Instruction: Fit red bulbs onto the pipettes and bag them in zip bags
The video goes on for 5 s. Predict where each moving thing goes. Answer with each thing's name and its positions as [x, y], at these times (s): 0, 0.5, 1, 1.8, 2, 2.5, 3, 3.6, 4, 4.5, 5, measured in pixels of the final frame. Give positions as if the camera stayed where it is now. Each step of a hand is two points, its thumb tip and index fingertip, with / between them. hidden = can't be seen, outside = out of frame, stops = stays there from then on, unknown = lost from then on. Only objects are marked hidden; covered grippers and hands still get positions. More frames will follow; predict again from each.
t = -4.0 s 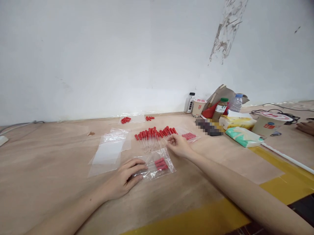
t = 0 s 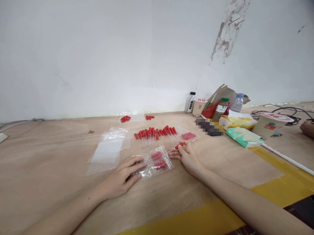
clear zip bag: [153, 163] [152, 163] [153, 165] [188, 132] [185, 134] stops
clear zip bag: [105, 154] [105, 154] [105, 154] [109, 146] [109, 145] [128, 156] [141, 168] [146, 170] [148, 169] [148, 167] [148, 166]
pipette with red bulb: [172, 150] [159, 159] [152, 163] hidden hidden hidden hidden hidden hidden hidden hidden
pipette with red bulb: hidden hidden hidden hidden hidden hidden [170, 133] [173, 143] [172, 148] [160, 162] [156, 162]
left hand: [139, 174]/[148, 165] [140, 174]/[148, 164] [140, 176]/[148, 164] [116, 151]/[108, 148] [115, 152]/[109, 151] [124, 159]/[133, 150] [136, 179]/[148, 174] [138, 172]/[146, 166] [138, 178]/[146, 165] unknown
right hand: [176, 144]/[181, 144] [168, 159]/[167, 156] [165, 154]/[168, 155] [197, 126]/[202, 131] [191, 132]/[198, 135] [177, 138]/[179, 139] [169, 132]/[171, 131] [172, 139]/[176, 130] [171, 144]/[176, 138] [167, 163]/[169, 160] [163, 166]/[167, 159]

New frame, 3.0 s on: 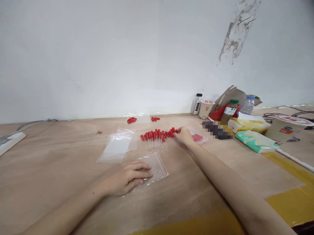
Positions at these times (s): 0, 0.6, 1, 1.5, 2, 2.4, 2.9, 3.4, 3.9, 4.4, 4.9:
clear zip bag: [149, 170] [154, 171] [155, 170] [155, 169] [156, 168] [157, 165] stops
pipette with red bulb: [176, 135] [180, 146] [179, 151] [167, 164] [163, 164] [159, 169] stops
pipette with red bulb: hidden hidden hidden hidden hidden hidden hidden [165, 141] [167, 140] [181, 148] [175, 154]
left hand: [143, 180]/[155, 176] [145, 174]/[152, 167] [145, 179]/[153, 167] unknown
right hand: [175, 134]/[177, 132] [179, 141]/[183, 132] [178, 146]/[183, 140] [174, 166]/[176, 162] [170, 168]/[173, 161] [170, 165]/[165, 168] [169, 143]/[172, 142] [160, 142]/[163, 140] [164, 140]/[166, 137] [179, 143]/[183, 142] [178, 153]/[180, 150]

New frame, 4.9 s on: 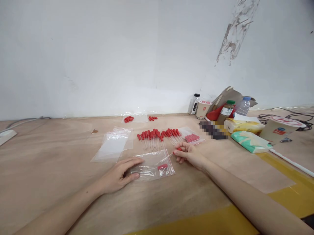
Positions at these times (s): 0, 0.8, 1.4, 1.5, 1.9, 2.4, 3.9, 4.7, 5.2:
pipette with red bulb: [171, 154] [153, 170] [153, 170] [153, 170] [153, 171] [154, 171] hidden hidden hidden
pipette with red bulb: hidden hidden [164, 137] [166, 137] [178, 140] [176, 151] [152, 164] [153, 163] hidden
pipette with red bulb: hidden hidden hidden hidden hidden hidden [167, 142] [165, 154] [154, 161]
left hand: [138, 174]/[144, 161] [138, 173]/[146, 167] [138, 175]/[146, 167] [138, 175]/[146, 168] [138, 174]/[146, 167] [139, 174]/[147, 167] [138, 174]/[146, 165] [138, 174]/[145, 160] [138, 173]/[145, 159]
right hand: [174, 152]/[176, 150] [170, 149]/[173, 148] [164, 142]/[163, 139] [164, 141]/[164, 136] [174, 138]/[180, 127] [177, 145]/[180, 144] [164, 140]/[166, 138] [172, 148]/[172, 148] [164, 155]/[166, 151]

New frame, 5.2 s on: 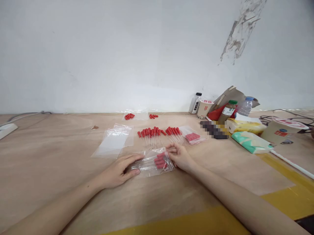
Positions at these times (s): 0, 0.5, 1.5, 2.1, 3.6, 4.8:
clear zip bag: [153, 163] [153, 162] [153, 162] [153, 162] [153, 163] [192, 134]
clear zip bag: hidden hidden hidden hidden [108, 144] [112, 138]
pipette with red bulb: [167, 137] [167, 137] [180, 144] [175, 147] [152, 160] hidden
left hand: [138, 170]/[145, 156] [139, 170]/[147, 162] [137, 170]/[147, 160] [137, 170]/[147, 159] [138, 170]/[146, 157] [117, 145]/[117, 142]
right hand: [165, 153]/[167, 149] [172, 142]/[169, 141] [178, 143]/[186, 132] [175, 144]/[180, 145] [165, 151]/[168, 148] [200, 131]/[209, 131]

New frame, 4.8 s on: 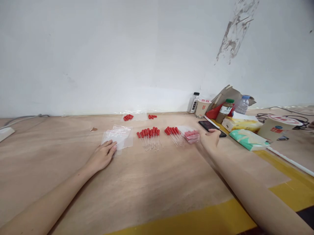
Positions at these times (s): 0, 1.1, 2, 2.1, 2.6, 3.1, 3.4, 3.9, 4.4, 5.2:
clear zip bag: [111, 139] [147, 169] [150, 168] [150, 168] [150, 168] [149, 167] [150, 167] [153, 166] stops
pipette with red bulb: hidden [165, 136] [173, 151] [175, 150] [174, 152] [159, 165] [160, 166] [156, 168] [156, 171] [155, 171]
left hand: [116, 147]/[117, 143] [140, 186]/[149, 174] [142, 183]/[152, 169] [142, 183]/[151, 168] [142, 183]/[152, 169] [143, 182]/[154, 171] [143, 182]/[155, 170] [139, 179]/[146, 165] [140, 176]/[138, 174] [138, 177]/[144, 170]
right hand: [199, 130]/[207, 129] [164, 125]/[164, 125] [177, 145]/[180, 145] [180, 142]/[182, 143] [178, 145]/[180, 145] [167, 168]/[169, 165] [166, 171]/[169, 165] [167, 167]/[166, 168] [172, 162]/[174, 167] [156, 138]/[156, 133]

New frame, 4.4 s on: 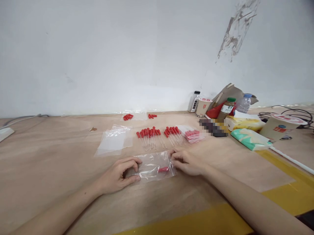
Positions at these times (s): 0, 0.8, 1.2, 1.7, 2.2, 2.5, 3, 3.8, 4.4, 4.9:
pipette with red bulb: [161, 139] [160, 138] [177, 142] [178, 150] [182, 146] [180, 149] [165, 162] [156, 166] stops
pipette with red bulb: hidden hidden hidden hidden hidden hidden hidden hidden [172, 135] [174, 150]
left hand: [139, 177]/[137, 175] [138, 178]/[143, 170] [138, 178]/[144, 169] [138, 178]/[144, 165] [138, 178]/[144, 165] [137, 178]/[144, 165] [138, 177]/[144, 163] [139, 177]/[147, 169] [138, 178]/[146, 171] [138, 177]/[147, 165]
right hand: [172, 163]/[174, 167] [156, 138]/[156, 133] [174, 139]/[179, 124] [182, 142]/[185, 140] [185, 140]/[189, 138] [182, 142]/[186, 142] [173, 163]/[173, 159] [175, 144]/[174, 145] [169, 136]/[168, 126] [178, 144]/[182, 141]

